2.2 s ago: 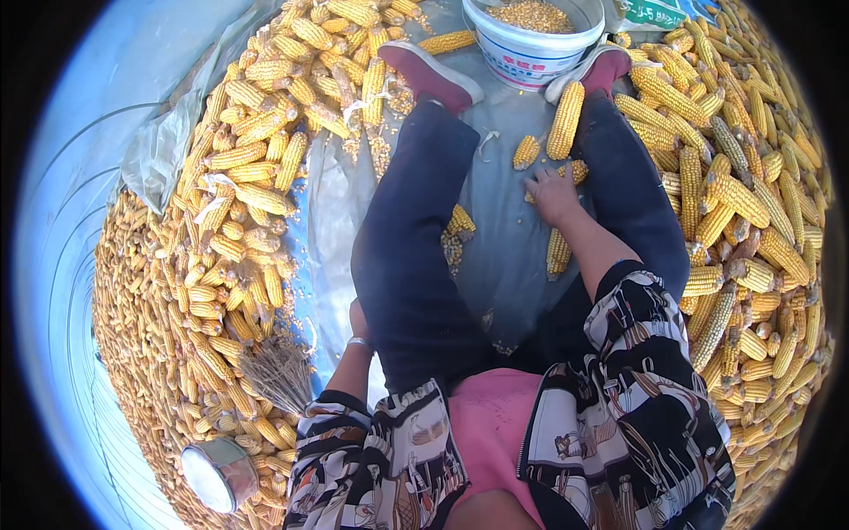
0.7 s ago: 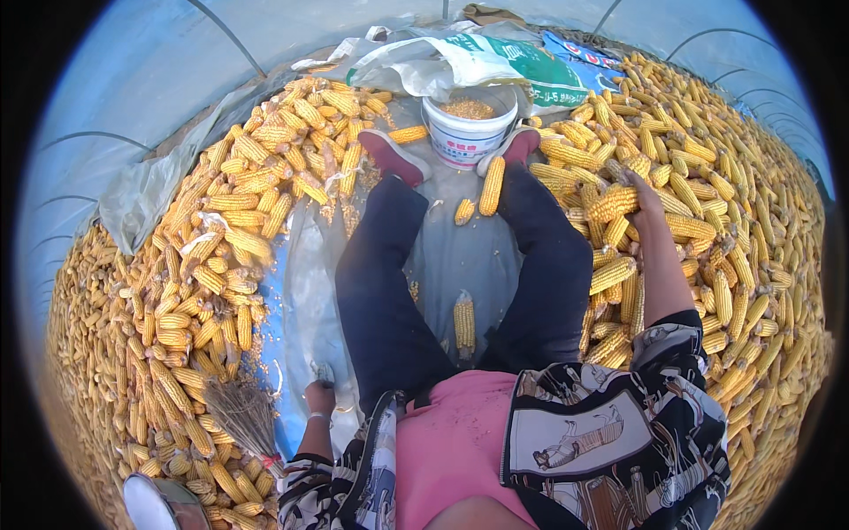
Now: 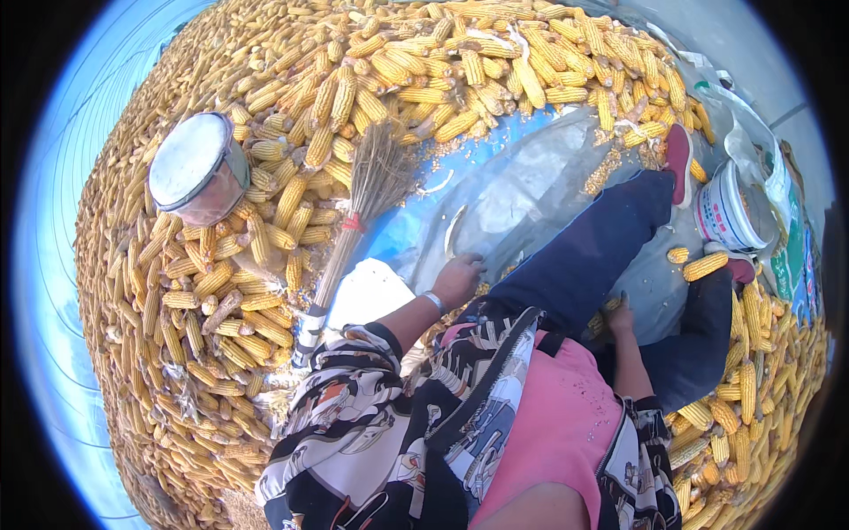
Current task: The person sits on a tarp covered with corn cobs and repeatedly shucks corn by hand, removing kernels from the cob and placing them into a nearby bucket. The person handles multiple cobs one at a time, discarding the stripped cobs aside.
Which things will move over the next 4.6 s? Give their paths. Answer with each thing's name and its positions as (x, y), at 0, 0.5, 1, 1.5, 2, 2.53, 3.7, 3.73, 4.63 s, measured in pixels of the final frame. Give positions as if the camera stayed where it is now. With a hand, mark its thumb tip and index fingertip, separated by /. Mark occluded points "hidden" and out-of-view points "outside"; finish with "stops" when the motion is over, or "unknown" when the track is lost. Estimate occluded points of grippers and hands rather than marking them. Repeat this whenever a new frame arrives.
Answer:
yellow corn cob with pale end: (608, 309) (693, 322) hidden hidden hidden hidden hidden hidden hidden
left hand: (473, 282)/(480, 271) (444, 323)/(449, 309) (467, 288)/(465, 279) (431, 294)/(438, 274) (453, 285)/(449, 279) (464, 279)/(447, 270) (456, 254)/(448, 246) (458, 255)/(448, 249) (463, 258)/(452, 254)
right hand: (607, 304)/(624, 291) (697, 315)/(707, 298) (733, 424)/(743, 437) (696, 335)/(707, 323) (702, 350)/(709, 344) (723, 303)/(730, 295) (758, 330)/(752, 323) (757, 334)/(751, 327) (730, 265)/(739, 252)

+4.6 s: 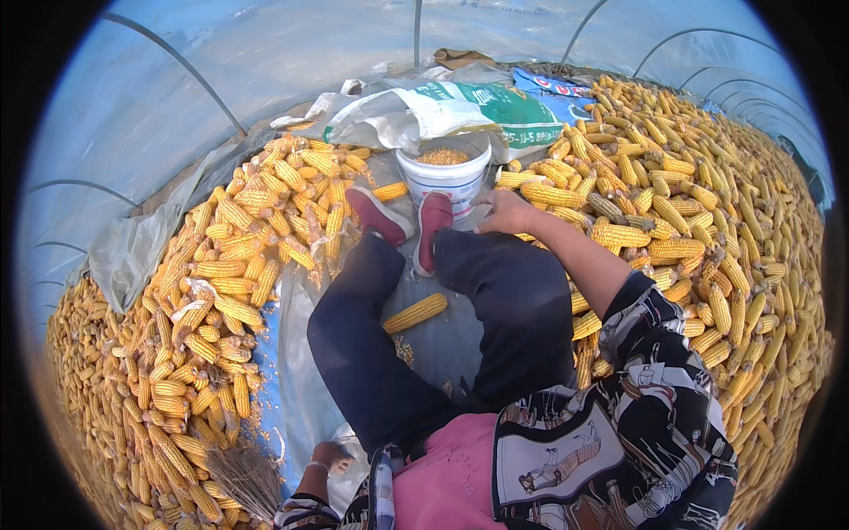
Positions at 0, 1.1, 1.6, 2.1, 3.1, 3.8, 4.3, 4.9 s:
white plastic bucket of kernels: (444, 172) (467, 169) (470, 130) stops
long yellow corn cob: (415, 313) (415, 313) (415, 313) (415, 313) (415, 313) (448, 266) (422, 260) (426, 250)
left hand: (354, 457)/(347, 462) (359, 473)/(349, 476) (357, 473)/(353, 468) (356, 462)/(350, 462) (370, 485)/(356, 470) (390, 486)/(364, 472) (386, 478)/(374, 474) (376, 452)/(376, 448)
right hand: (482, 231)/(478, 207) (480, 178)/(482, 170) (473, 143)/(477, 136) (472, 182)/(479, 157) (461, 270)/(454, 250) (450, 290)/(458, 277) (448, 267)/(443, 251) (451, 257)/(440, 232)

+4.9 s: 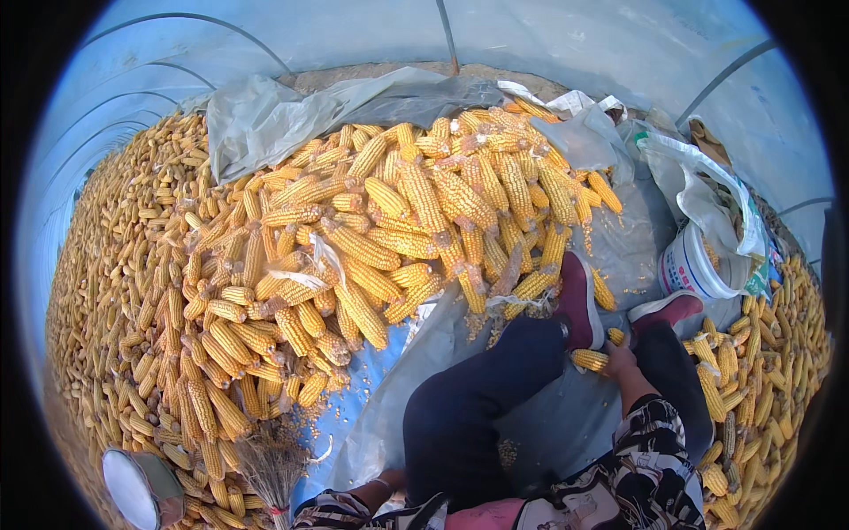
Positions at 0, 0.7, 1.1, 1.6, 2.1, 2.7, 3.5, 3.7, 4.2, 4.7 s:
left hand: (409, 497)/(410, 489) (403, 494)/(402, 488) (410, 468)/(405, 464) (410, 454)/(403, 451) (416, 499)/(405, 495) (399, 520)/(387, 525) (371, 521)/(360, 523) (367, 519)/(356, 521) (378, 498)/(369, 500) (381, 482)/(373, 483)
right hand: (603, 376)/(610, 340) (608, 371)/(615, 359) (604, 357)/(603, 346) (604, 375)/(606, 360) (733, 417)/(750, 392) (573, 498)/(577, 499) (631, 395)/(636, 397) (625, 392)/(629, 393) (606, 375)/(611, 377) (608, 328)/(613, 332)

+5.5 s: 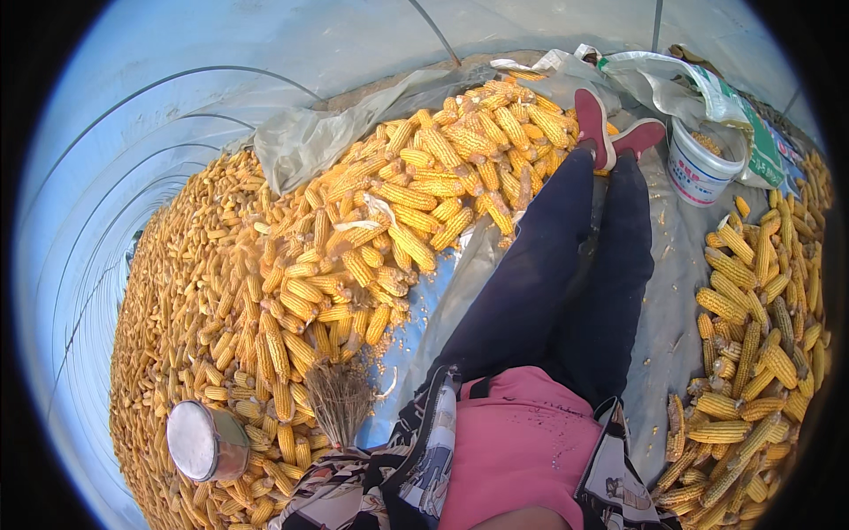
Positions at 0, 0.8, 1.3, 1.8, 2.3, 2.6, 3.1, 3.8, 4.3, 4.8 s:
bunch of yellow corn cobs: hidden (467, 154) (482, 168) (653, 189) hidden hidden hidden hidden hidden hidden
bunch of yellow corn cobs: hidden hidden hidden hidden hidden hidden hidden (485, 214) (550, 197) hidden
left hand: (421, 448)/(415, 452) (447, 153)/(468, 163) (468, 168)/(474, 175) (644, 181)/(646, 176) (562, 206)/(563, 198) (423, 180)/(427, 158) (455, 181)/(442, 174) (481, 207)/(483, 210) (549, 206)/(549, 197) (619, 258)/(621, 245)
right hand: (617, 400)/(619, 403) (477, 141)/(499, 131) (483, 173)/(501, 165) (671, 211)/(656, 195) (684, 245)/(674, 235) (518, 180)/(529, 175) (495, 201)/(507, 201) (485, 216)/(476, 220) (555, 213)/(542, 199) (722, 270)/(709, 267)

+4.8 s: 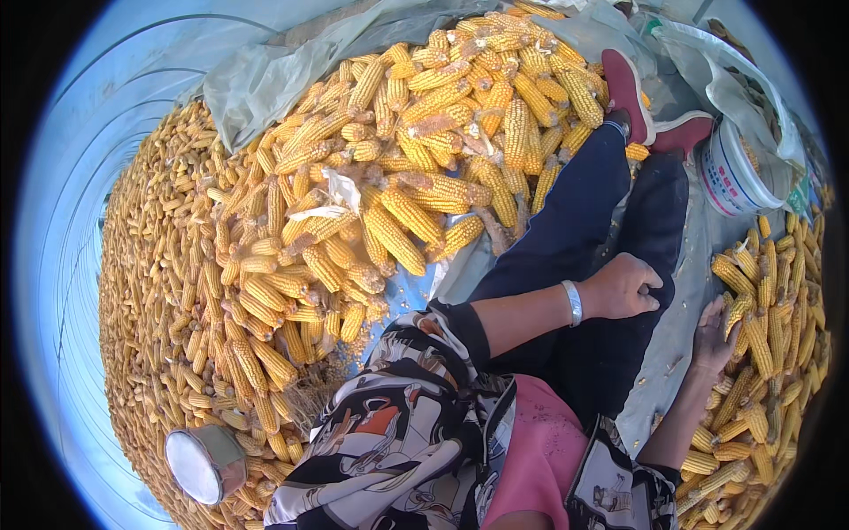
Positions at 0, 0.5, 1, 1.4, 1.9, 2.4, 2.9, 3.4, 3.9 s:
bunch of yellow corn cobs: (422, 209) (403, 215) (412, 217) (428, 237) (658, 230) hidden hidden hidden hidden
small bunch of yellow corn cobs: hidden hidden hidden hidden hidden (425, 262) (420, 247) (459, 216) (460, 208)
left hand: (649, 302)/(653, 281) (406, 265)/(405, 259) (422, 242)/(421, 238) (421, 253)/(430, 243) (642, 246)/(651, 208) (542, 270)/(544, 256) (434, 274)/(421, 267) (477, 233)/(490, 227) (469, 220)/(481, 214)
right hand: (740, 319)/(727, 302) (446, 207)/(457, 171) (442, 226)/(445, 196) (440, 258)/(435, 244) (642, 262)/(622, 222) (715, 263)/(704, 245) (492, 210)/(515, 194) (480, 210)/(504, 194) (474, 208)/(476, 199)

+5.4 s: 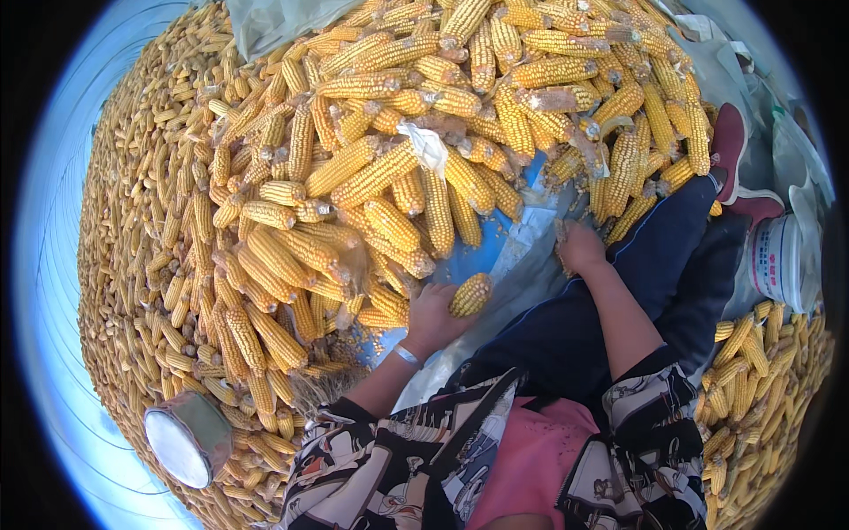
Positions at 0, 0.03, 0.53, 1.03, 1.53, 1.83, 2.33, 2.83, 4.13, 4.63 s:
plump yellow corn cob: (470, 295) (463, 293) (412, 215) hidden hidden hidden hidden hidden hidden hidden
bare brownish corn cob: (564, 246) (562, 247) (488, 173) hidden hidden hidden hidden hidden hidden hidden
bunch of yellow corn cobs: hidden hidden hidden (461, 225) (472, 211) (471, 201) (462, 206) (467, 216) (776, 434) hidden
left hand: (478, 315)/(466, 290) (471, 313)/(458, 289) (426, 224)/(405, 199) (457, 230)/(409, 192) (444, 210)/(429, 208) (414, 214)/(401, 181) (437, 220)/(446, 219) (414, 226)/(439, 224) (728, 459)/(749, 430) (468, 289)/(462, 270)
right hand: (559, 240)/(566, 226) (557, 236)/(564, 221) (466, 193)/(474, 179) (481, 230)/(478, 216) (499, 233)/(506, 216) (497, 236)/(510, 220) (488, 211)/(490, 187) (487, 215)/(486, 199) (728, 445)/(722, 421) (689, 291)/(687, 277)

